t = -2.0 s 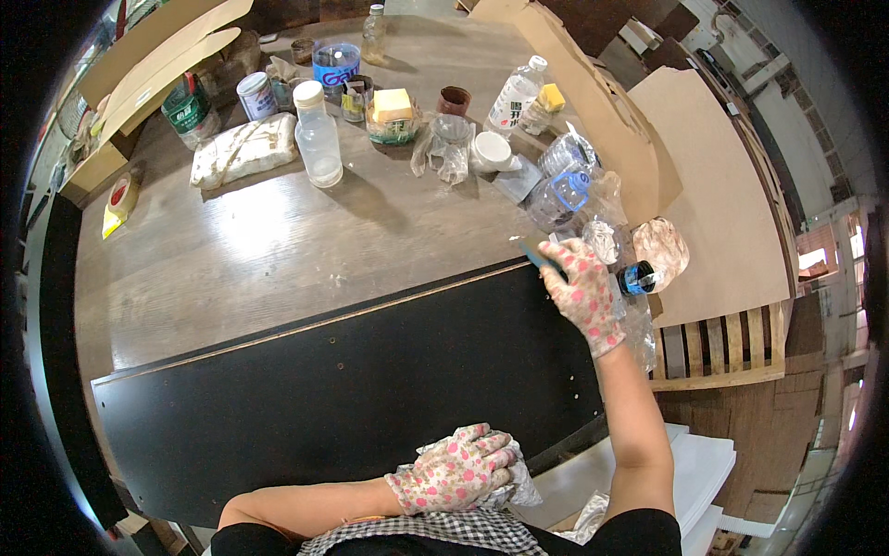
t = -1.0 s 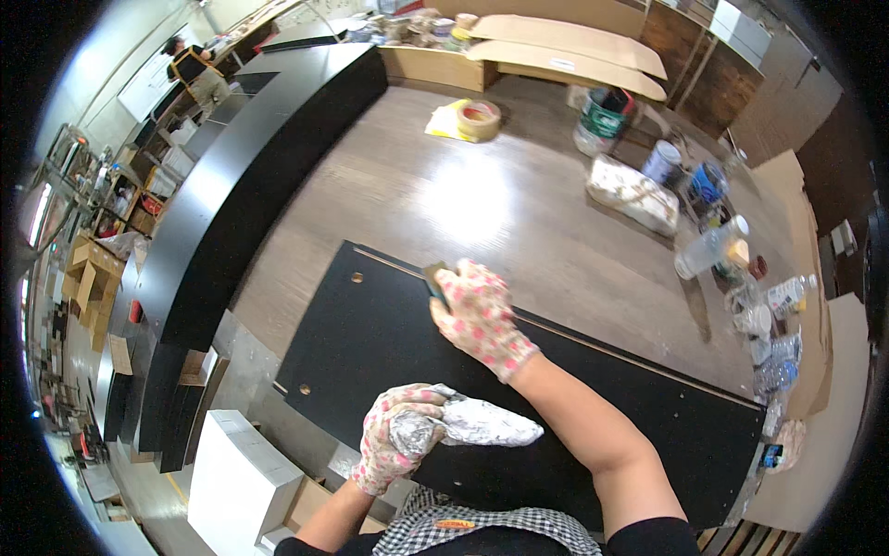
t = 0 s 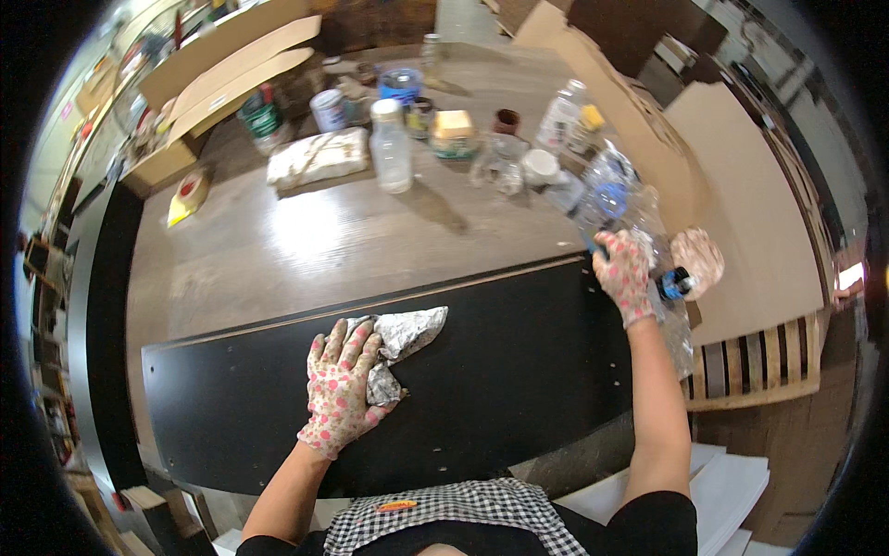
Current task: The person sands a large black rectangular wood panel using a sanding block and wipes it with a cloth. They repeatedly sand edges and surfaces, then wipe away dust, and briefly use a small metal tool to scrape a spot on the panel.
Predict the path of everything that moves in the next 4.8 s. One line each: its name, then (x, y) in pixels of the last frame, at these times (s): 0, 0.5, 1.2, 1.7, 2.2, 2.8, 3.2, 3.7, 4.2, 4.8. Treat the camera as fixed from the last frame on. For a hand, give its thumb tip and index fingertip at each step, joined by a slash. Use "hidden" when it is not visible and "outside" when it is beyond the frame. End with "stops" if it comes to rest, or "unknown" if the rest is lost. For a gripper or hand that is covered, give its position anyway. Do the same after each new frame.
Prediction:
blue and tan sanding block: (594, 245) (638, 284) (658, 276) (643, 274) (643, 271) (593, 253) (629, 317) (637, 371) (650, 402) (630, 412)
stained white wiping cloth: (399, 345) (611, 251) (156, 315) (312, 303) (538, 287) (462, 271) (456, 274) (449, 273) (452, 277) (450, 281)
large black wood panel: (410, 389) (410, 389) (410, 389) (410, 389) (382, 373) (396, 386) (403, 377) (399, 370) (405, 372) (411, 374)
left hand: (393, 400)/(369, 338) (593, 284)/(597, 235) (158, 331)/(156, 326) (307, 337)/(295, 286) (515, 358)/(533, 297) (459, 309)/(455, 252) (451, 298)/(450, 247) stops
right hand: (597, 257)/(599, 241) (634, 304)/(649, 284) (658, 284)/(670, 273) (642, 289)/(657, 277) (644, 286)/(651, 262) (600, 280)/(604, 254) (635, 350)/(645, 322) (644, 407)/(653, 380) (643, 413)/(651, 390) (638, 432)/(644, 410)

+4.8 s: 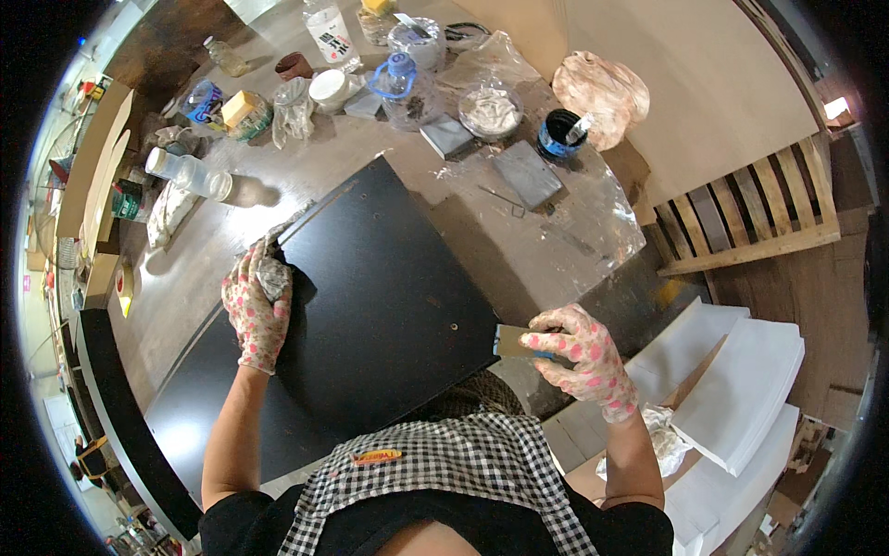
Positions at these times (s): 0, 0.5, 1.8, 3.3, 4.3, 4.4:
blue and tan sanding block: (521, 343) (385, 152) (530, 327) (658, 379) (535, 346) (537, 347)
stained white wiping cloth: (275, 267) (281, 263) (278, 257) (533, 428) (230, 267) (226, 268)
large black wood panel: (326, 341) (331, 348) (323, 333) (309, 329) stops
left hand: (283, 282)/(256, 245) (289, 295)/(262, 249) (287, 275)/(262, 237) (529, 406)/(545, 396) (224, 281)/(216, 255) (226, 283)/(216, 258)
right hand: (546, 363)/(534, 342) (403, 173)/(394, 149) (533, 339)/(517, 311) (657, 406)/(675, 373) (526, 370)/(547, 348) (528, 368)/(550, 346)

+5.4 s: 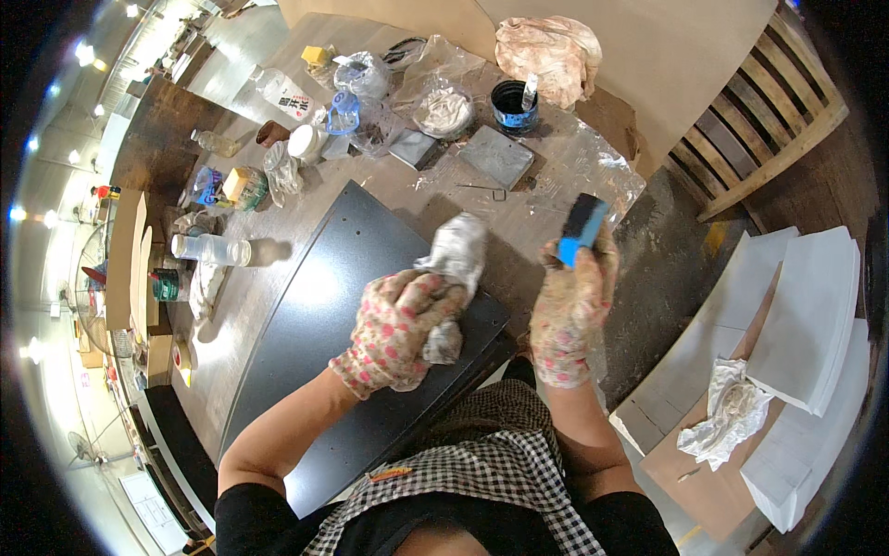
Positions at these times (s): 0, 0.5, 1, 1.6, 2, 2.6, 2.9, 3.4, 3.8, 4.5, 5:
blue and tan sanding block: (581, 229) (598, 258) (598, 274) (568, 258) (575, 263) (571, 271) (565, 272) (563, 237) (530, 217) (501, 148) (503, 151)
stained white wiping cloth: (453, 278) (508, 292) (389, 298) (449, 355) (454, 366) (469, 357) (473, 362) (486, 359) (496, 350) (516, 328) (506, 339)
left hand: (437, 358)/(470, 292) (459, 353)/(498, 311) (389, 338)/(387, 295) (435, 370)/(448, 296) (437, 377)/(441, 343) (452, 370)/(449, 340) (455, 372)/(458, 338) (467, 368)/(471, 329) (478, 356)/(485, 290) (497, 336)/(492, 288) (491, 346)/(482, 296)
right hand: (584, 253)/(586, 220) (613, 283)/(618, 253) (612, 310)/(619, 265) (583, 287)/(586, 248) (590, 289)/(592, 253) (587, 298)/(592, 262) (580, 297)/(584, 259) (578, 261)/(585, 226) (547, 238)/(552, 201) (526, 156)/(521, 127) (570, 223)/(567, 211)

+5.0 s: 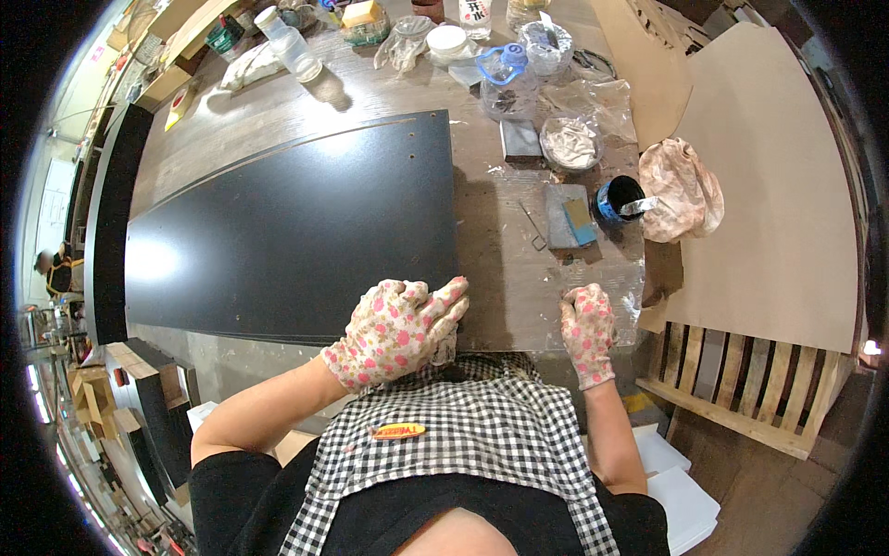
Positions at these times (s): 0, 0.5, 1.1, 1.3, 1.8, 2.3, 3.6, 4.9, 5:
stained white wiping cloth: (443, 347) (440, 362) (444, 365) (435, 372) (436, 372) (438, 371) (425, 369) (435, 374) (436, 374)
small metal scraper blade: (569, 299) (567, 273) (493, 301) (473, 318) (466, 315) (465, 302) (453, 332) (476, 319) (479, 317)
left hand: (428, 341)/(458, 301) (427, 351)/(451, 315) (434, 353)/(456, 322) (424, 364)/(442, 336) (429, 361)/(443, 338) (429, 362)/(445, 339) (415, 379)/(436, 339) (426, 366)/(438, 343) (428, 367)/(440, 343)
right hand: (562, 308)/(569, 298) (570, 290)/(570, 278) (499, 318)/(500, 297) (477, 337)/(483, 311) (475, 342)/(475, 304) (476, 333)/(477, 298) (489, 324)/(455, 303) (483, 345)/(485, 307) (485, 346)/(486, 307)

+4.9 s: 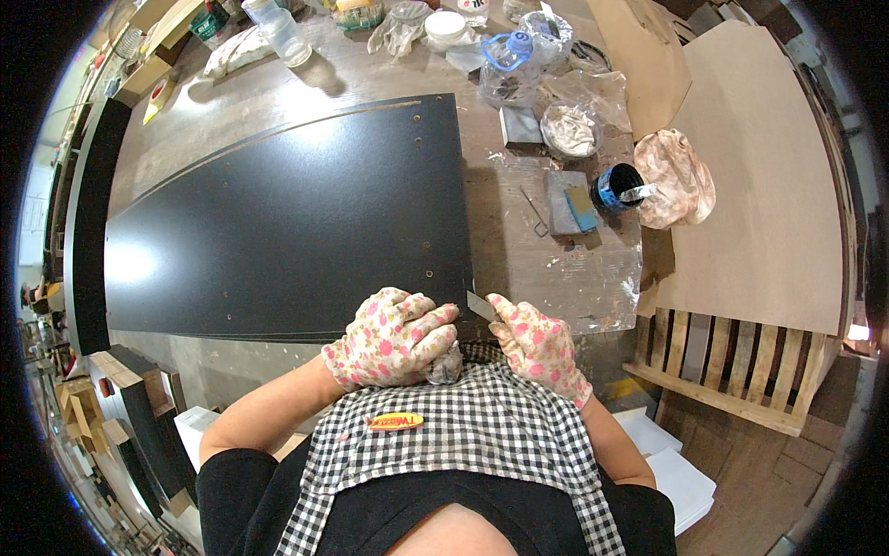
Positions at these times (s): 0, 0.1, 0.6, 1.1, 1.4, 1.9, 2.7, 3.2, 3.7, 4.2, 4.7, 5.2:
small metal scraper blade: (482, 307) (484, 304) (484, 306) (480, 305) (480, 302) (473, 279) (464, 289) (469, 282) (520, 266) (519, 267) (483, 267) (476, 282)
left hand: (433, 358)/(447, 333) (436, 359)/(449, 334) (435, 355)/(446, 335) (435, 356)/(446, 333) (436, 356)/(448, 333) (433, 356)/(446, 335) (432, 354)/(444, 336) (431, 362)/(443, 333) (437, 349)/(448, 324) (431, 349)/(460, 312) (435, 359)/(455, 329) (429, 358)/(447, 336)
right hand: (490, 334)/(491, 295) (492, 334)/(492, 295) (493, 339)/(494, 295) (487, 333)/(491, 291) (494, 324)/(495, 290) (496, 298)/(484, 275) (497, 298)/(480, 280) (488, 300)/(480, 285) (528, 280)/(519, 272) (521, 282)/(505, 267) (494, 279)/(487, 259) (487, 305)/(482, 290)

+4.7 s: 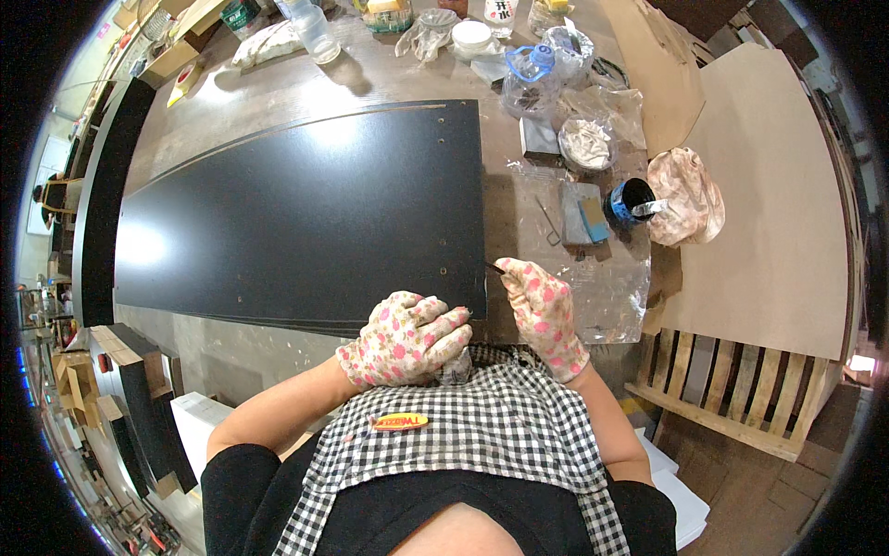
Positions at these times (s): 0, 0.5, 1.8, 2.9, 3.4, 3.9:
blue and tan sanding block: (593, 220) (593, 220) (509, 286) (511, 299) (504, 278) (513, 313)
stained white wiping cloth: (454, 367) (446, 366) (369, 201) stops
small metal scraper blade: (496, 268) (488, 283) (540, 262) stops
left hand: (442, 357)/(464, 329) (435, 356)/(455, 334) (385, 184)/(377, 155) (393, 188)/(385, 155) (393, 187)/(388, 156) (389, 187)/(378, 150)
right hand: (505, 282)/(500, 262) (497, 308)/(493, 293) (520, 320)/(518, 284) (522, 316)/(515, 287) (524, 311)/(517, 282) (523, 333)/(518, 302)

